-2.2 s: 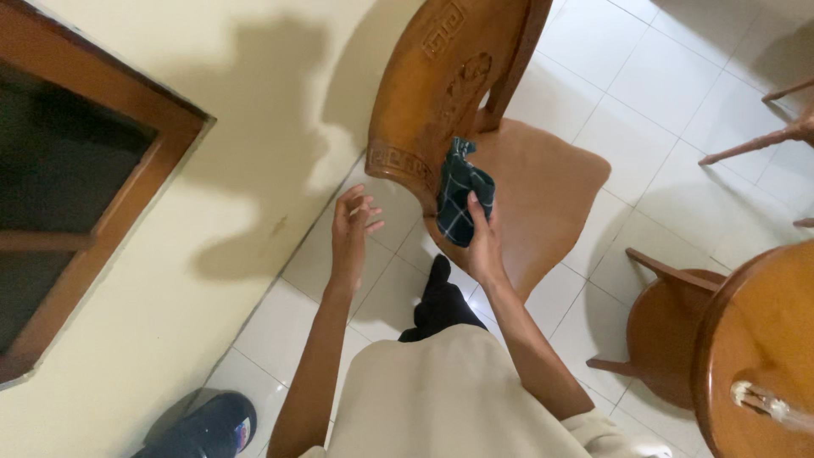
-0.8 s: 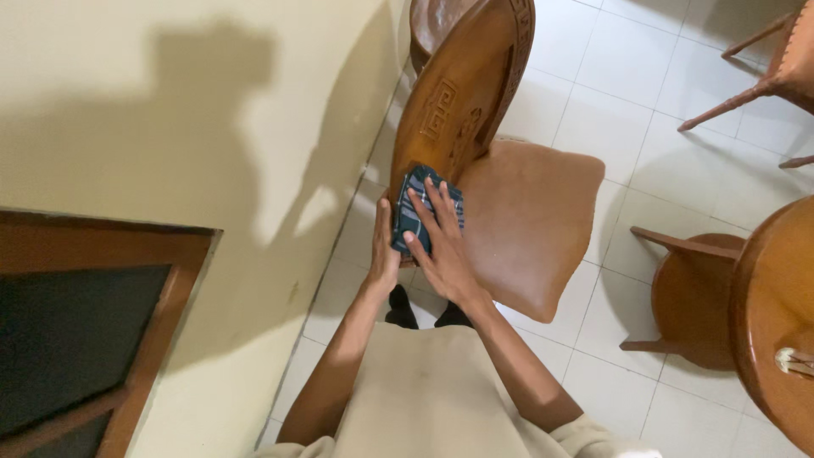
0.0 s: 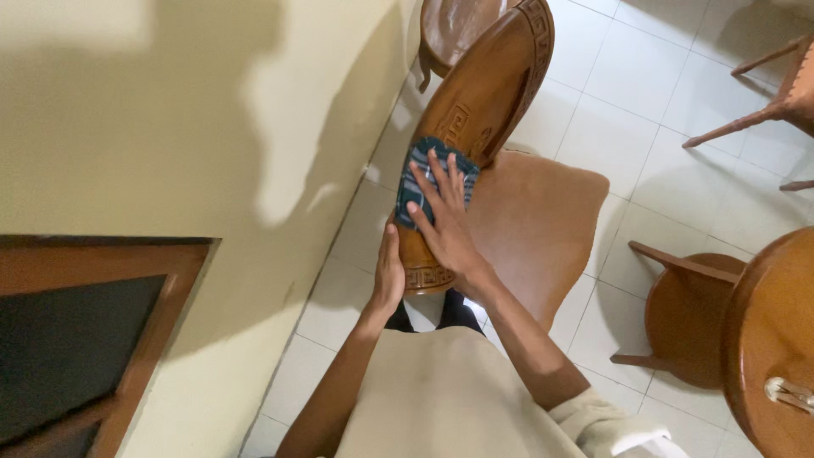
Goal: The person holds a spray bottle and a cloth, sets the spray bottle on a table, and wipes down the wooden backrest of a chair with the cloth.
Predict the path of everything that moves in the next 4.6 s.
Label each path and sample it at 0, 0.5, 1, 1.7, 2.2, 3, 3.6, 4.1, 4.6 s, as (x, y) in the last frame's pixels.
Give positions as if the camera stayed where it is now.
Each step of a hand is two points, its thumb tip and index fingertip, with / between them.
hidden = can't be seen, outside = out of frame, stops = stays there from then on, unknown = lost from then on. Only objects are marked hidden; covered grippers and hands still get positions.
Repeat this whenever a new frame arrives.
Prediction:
dark green plaid cloth: (434, 182) (443, 144) (441, 189) (442, 192) (444, 192) (435, 218) (447, 176) (488, 94) (472, 102)
left hand: (388, 229)/(402, 209) (390, 217)/(389, 200) (464, 411)/(470, 392) (424, 330)/(420, 321) (430, 374)/(430, 365) (394, 184)/(402, 167) (401, 184)/(412, 164) (404, 176)/(408, 160) (402, 167)/(408, 151)
right hand: (407, 205)/(412, 166) (418, 167)/(418, 130) (421, 213)/(415, 177) (420, 217)/(415, 183) (429, 209)/(420, 179) (418, 239)/(418, 200) (422, 191)/(426, 153) (463, 101)/(469, 68) (445, 111)/(449, 80)

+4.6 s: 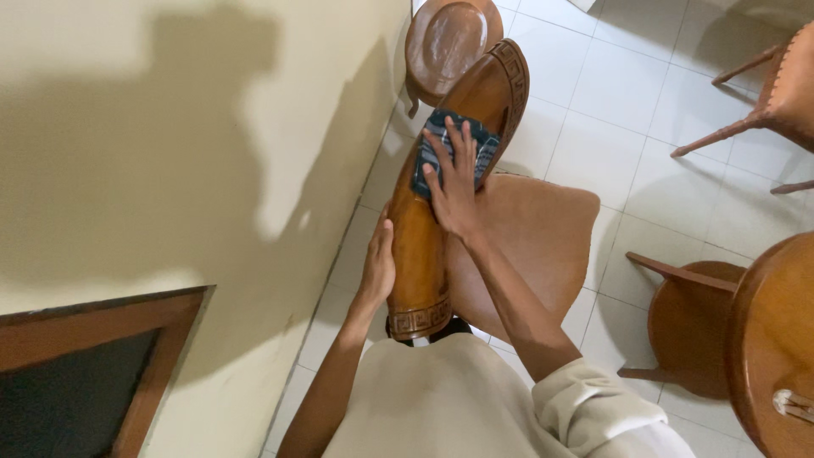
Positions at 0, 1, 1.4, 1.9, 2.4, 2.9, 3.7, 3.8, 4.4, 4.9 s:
dark green plaid cloth: (453, 153) (435, 211) (457, 161) (498, 92) (480, 94) (441, 165) (454, 163) (464, 149) (482, 114) (438, 165)
left hand: (387, 221)/(393, 199) (392, 213)/(393, 192) (403, 196)/(398, 175) (398, 195)/(393, 176) (394, 186)/(390, 173) (389, 180)/(396, 165) (390, 204)/(389, 184) (387, 205)/(386, 184) (393, 214)/(383, 189) (366, 222)/(378, 203)
right hand: (427, 162)/(429, 131) (405, 227)/(398, 198) (427, 171)/(422, 146) (469, 92)/(465, 82) (445, 100)/(445, 92) (409, 175)/(408, 148) (434, 168)/(437, 136) (445, 151)/(445, 121) (459, 113)/(461, 84) (407, 173)/(399, 167)

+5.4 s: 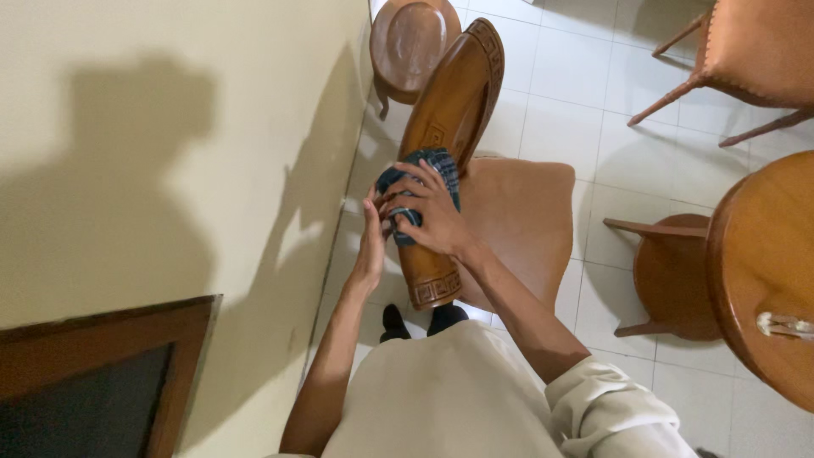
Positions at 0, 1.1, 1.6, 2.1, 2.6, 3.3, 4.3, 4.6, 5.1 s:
dark green plaid cloth: (418, 192) (419, 241) (418, 221) (415, 207) (415, 172) (424, 164) (412, 200) (419, 197) (414, 208)
left hand: (365, 205)/(375, 183) (434, 259)/(406, 222) (425, 236)/(405, 197) (405, 205)/(399, 169) (402, 167)/(399, 132) (405, 157)/(404, 122) (404, 219)/(410, 170) (370, 203)/(377, 177) (372, 181)/(390, 172)
right hand: (397, 219)/(389, 212) (434, 266)/(433, 231) (425, 247)/(431, 205) (416, 218)/(427, 179) (412, 181)/(424, 143) (419, 173)/(432, 140) (413, 231)/(424, 192) (403, 209)/(412, 171) (396, 218)/(408, 175)

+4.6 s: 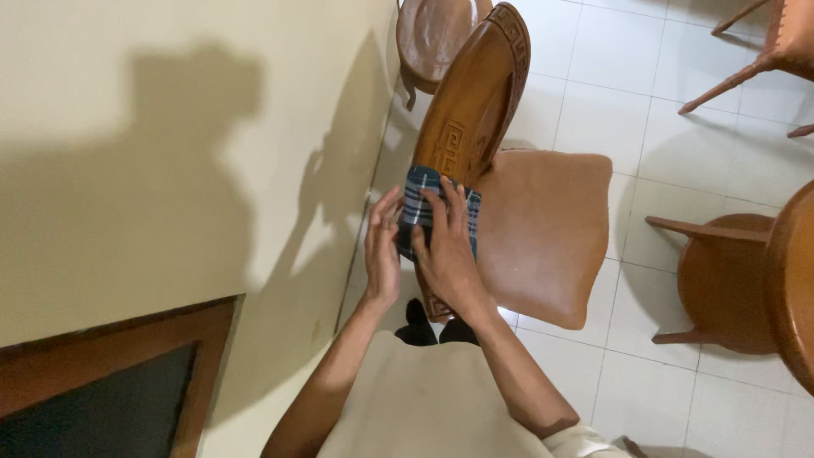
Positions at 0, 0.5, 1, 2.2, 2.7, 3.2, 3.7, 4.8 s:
dark green plaid cloth: (438, 214) (432, 224) (437, 175) (483, 52) (446, 120) (429, 218) (420, 222) (434, 144)
left hand: (387, 219)/(395, 190) (390, 193)/(409, 183) (388, 184)/(403, 175) (394, 191)/(396, 171) (388, 193)/(395, 171) (374, 193)/(399, 164) (358, 207)/(389, 181) (395, 277)/(394, 241)
right hand: (421, 227)/(431, 187) (414, 235)/(427, 190) (419, 185)/(428, 143) (466, 58)/(479, 28) (424, 134)/(427, 106) (413, 236)/(412, 198) (407, 233)/(401, 198) (421, 156)/(418, 123)

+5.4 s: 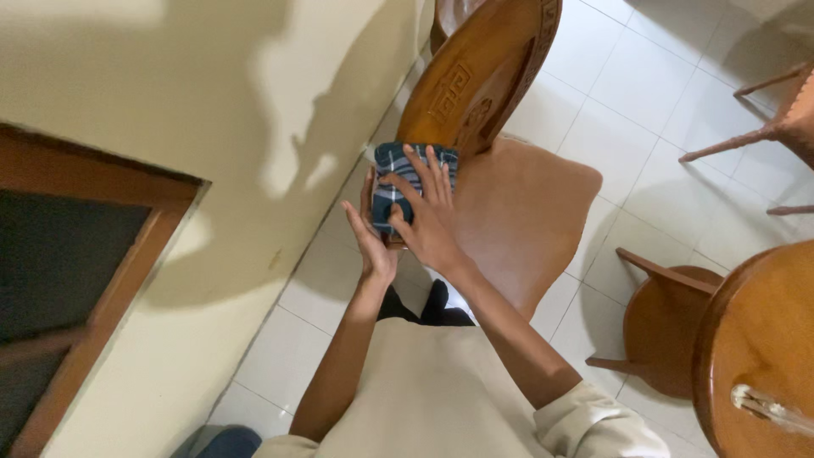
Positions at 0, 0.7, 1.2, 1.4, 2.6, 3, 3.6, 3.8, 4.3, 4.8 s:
dark green plaid cloth: (412, 186) (426, 238) (426, 173) (424, 192) (423, 144) (424, 167) (427, 227) (425, 215) (422, 154) (446, 77)
left hand: (342, 203)/(370, 172) (350, 226)/(382, 184) (351, 218)/(381, 173) (348, 216)/(378, 171) (384, 169)/(380, 145) (386, 172)/(385, 148) (364, 179)/(384, 150) (364, 177)/(388, 152) (356, 116)/(393, 108) (376, 114)/(402, 109)
right hand: (395, 208)/(388, 179) (408, 254)/(396, 230) (409, 180)/(398, 158) (405, 205)/(398, 180) (412, 150)/(417, 117) (418, 174)/(429, 140) (400, 251)/(411, 204) (406, 224)/(411, 187) (396, 166)/(393, 144) (430, 90)/(418, 78)

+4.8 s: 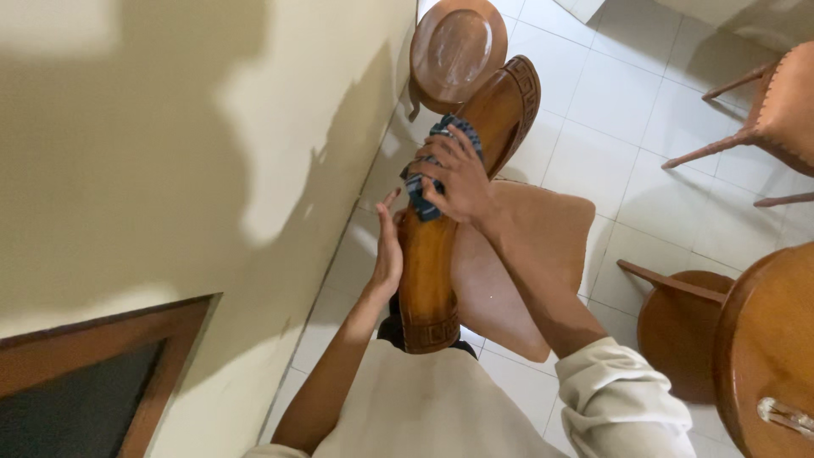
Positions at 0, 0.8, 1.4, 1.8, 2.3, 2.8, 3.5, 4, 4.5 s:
dark green plaid cloth: (441, 165) (492, 98) (430, 211) (422, 272) (420, 338) (420, 300) (408, 279) (431, 190) (489, 119)
left hand: (377, 207)/(399, 189) (386, 202)/(408, 191) (375, 202)/(401, 187) (377, 205)/(397, 187) (395, 210)/(403, 178) (388, 210)/(402, 181) (391, 193)/(404, 162) (386, 196)/(406, 169) (385, 194)/(406, 172)
right hand: (427, 180)/(414, 168) (461, 106)/(459, 97) (410, 216)/(406, 188) (404, 283)/(407, 245) (400, 346)/(407, 306) (401, 304)/(412, 266) (384, 282)/(403, 244) (415, 189)/(438, 159) (476, 108)/(502, 84)

